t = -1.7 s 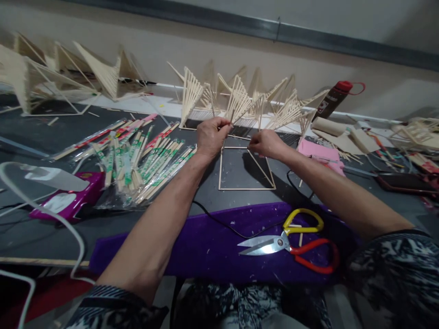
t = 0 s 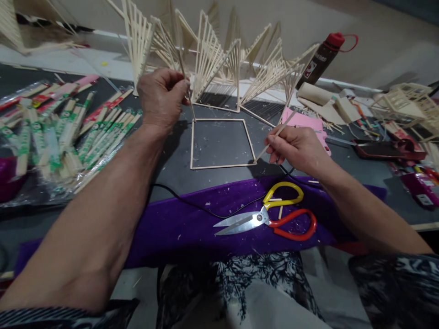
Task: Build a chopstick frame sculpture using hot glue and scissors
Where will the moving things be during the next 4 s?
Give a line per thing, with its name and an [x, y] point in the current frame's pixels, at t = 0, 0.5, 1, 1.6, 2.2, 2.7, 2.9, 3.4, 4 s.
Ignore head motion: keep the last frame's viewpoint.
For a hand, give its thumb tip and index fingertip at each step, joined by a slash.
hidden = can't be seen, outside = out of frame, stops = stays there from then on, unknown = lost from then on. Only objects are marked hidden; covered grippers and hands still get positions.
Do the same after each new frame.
left hand: [192, 82]/[190, 83] [197, 82]/[194, 86] [196, 83]/[196, 87] [193, 86]/[196, 91] [193, 87]/[195, 90] [193, 96]/[194, 94] [192, 97]/[192, 95] [193, 98]/[193, 98] [191, 97]/[188, 91]
right hand: [267, 139]/[268, 151] [270, 144]/[269, 154] [269, 144]/[269, 153] [269, 145]/[269, 156] [271, 143]/[270, 155] [269, 144]/[269, 156] [264, 149]/[267, 159] [260, 154]/[262, 157] [259, 159]/[258, 148]

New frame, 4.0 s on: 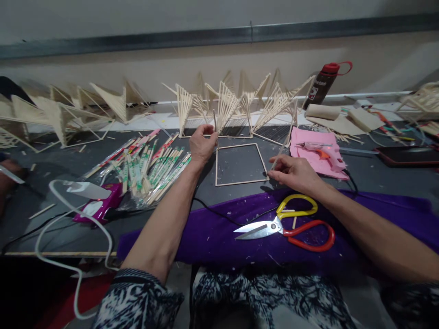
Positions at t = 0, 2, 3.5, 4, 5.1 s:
left hand: [215, 133]/[213, 129] outside/[308, 321] [201, 258]/[193, 231] [195, 234]/[192, 210] [184, 236]/[187, 218]
right hand: [269, 173]/[269, 164] [254, 301]/outside [340, 241]/[330, 215] [325, 220]/[318, 198] [334, 240]/[320, 214]

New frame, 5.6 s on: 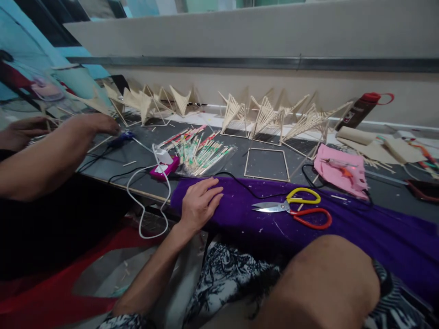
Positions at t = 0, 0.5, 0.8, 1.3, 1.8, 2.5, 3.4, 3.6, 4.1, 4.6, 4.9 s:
wooden chopstick: hidden hidden hidden [216, 143] [206, 139] [265, 210] [260, 229] [259, 230] [223, 218] [233, 238] [243, 229]
wooden chopstick: hidden hidden hidden [218, 144] [208, 140] [267, 209] [262, 227] [260, 229] [225, 216] [235, 237] [244, 229]
clear and green plastic chopstick wrapper: hidden hidden hidden [217, 143] [207, 139] [266, 209] [270, 239] [270, 243] hidden hidden hidden
left hand: [220, 196]/[223, 191] [217, 154]/[218, 153] [223, 162]/[219, 160] [213, 148]/[213, 149] [211, 145]/[209, 149] [278, 217]/[278, 210] [253, 225]/[262, 220] [260, 231]/[267, 229] [219, 209]/[231, 207] [231, 216]/[233, 219] [246, 216]/[245, 218]

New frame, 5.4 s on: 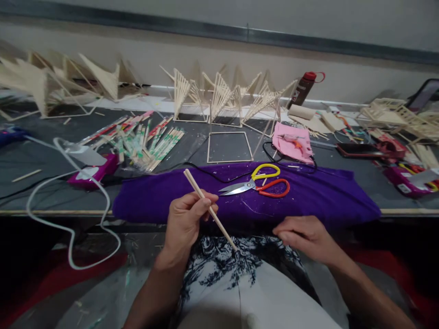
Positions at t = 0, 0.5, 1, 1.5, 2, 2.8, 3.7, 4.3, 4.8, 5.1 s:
scissors with yellow and red handles: [252, 185] [252, 185] [252, 185] [252, 185] [250, 183] [273, 186] [304, 182] stops
wooden chopstick: [210, 210] [231, 195] [226, 201] [218, 202] [191, 180] [198, 179] stops
wooden chopstick: [212, 209] [232, 192] [227, 199] [219, 200] [192, 178] [199, 177] [200, 177] [197, 177] [196, 176] [200, 176]
short chopstick offcuts: [264, 182] [264, 182] [264, 182] [264, 182] [264, 182] [264, 182] [266, 183] [260, 175] [311, 134] hidden
left hand: [209, 202]/[211, 201] [237, 196]/[242, 191] [246, 210]/[249, 207] [238, 208]/[239, 207] [204, 183]/[204, 183] [207, 180]/[208, 179] [207, 182]/[210, 180] [207, 180]/[207, 179] [207, 180]/[206, 178] [207, 180]/[210, 176]
right hand: [280, 237]/[274, 240] [259, 221]/[251, 221] [263, 223]/[254, 223] [262, 223]/[256, 223] [279, 184]/[273, 182] [295, 190]/[292, 190] [271, 185]/[261, 179] [263, 176]/[263, 177] [315, 135]/[314, 134] [299, 140]/[294, 136]

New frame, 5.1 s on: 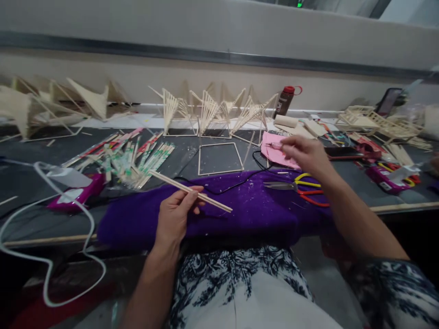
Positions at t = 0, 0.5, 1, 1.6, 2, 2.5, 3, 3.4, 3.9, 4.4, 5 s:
wooden chopstick: [191, 193] [209, 194] [214, 191] [222, 194] [216, 190] [217, 183] [216, 186] [219, 187] [211, 186] [226, 208] [224, 195]
wooden chopstick: [192, 190] [209, 191] [214, 189] [221, 192] [216, 189] [217, 182] [217, 185] [221, 186] [213, 184] [229, 205] [256, 180]
left hand: [199, 193]/[202, 189] [222, 199]/[225, 194] [212, 190]/[215, 185] [214, 188]/[217, 185] [209, 184]/[213, 180] [215, 177]/[217, 173] [214, 180]/[215, 176] [226, 193]/[229, 190] [219, 194]/[218, 192] [231, 213]/[232, 212] [219, 200]/[223, 200]
right hand: [285, 149]/[280, 145] [241, 210]/[239, 215] [238, 211]/[238, 219] [241, 211]/[241, 219] [241, 211]/[241, 219] [240, 208]/[239, 214] [237, 210]/[236, 217] [234, 213]/[231, 217] [225, 213]/[222, 219] [244, 196]/[239, 197] [286, 161]/[279, 166]

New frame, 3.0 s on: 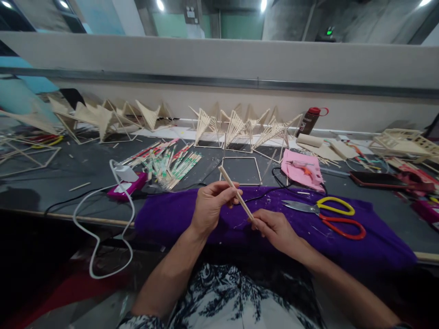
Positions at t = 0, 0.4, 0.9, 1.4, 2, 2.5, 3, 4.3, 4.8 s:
wooden chopstick: [237, 195] [239, 197] [232, 194] [244, 217] [242, 205] [242, 212] [235, 213] stops
wooden chopstick: [238, 194] [241, 196] [234, 193] [248, 214] [277, 195] [300, 116] [256, 113] [231, 132] [231, 130]
left hand: [237, 189]/[238, 186] [246, 203]/[248, 201] [239, 203]/[239, 200] [249, 223]/[249, 222] [238, 208]/[241, 209] [237, 208]/[240, 208] [211, 148]/[212, 150] [220, 146]/[225, 146] [221, 147]/[225, 145]
right hand: [254, 222]/[253, 229] [251, 224]/[248, 228] [243, 223]/[239, 228] [263, 207]/[258, 208] [308, 180]/[300, 184] [318, 109]/[319, 104] [263, 105]/[263, 104] [232, 123]/[234, 123] [233, 121]/[234, 120]

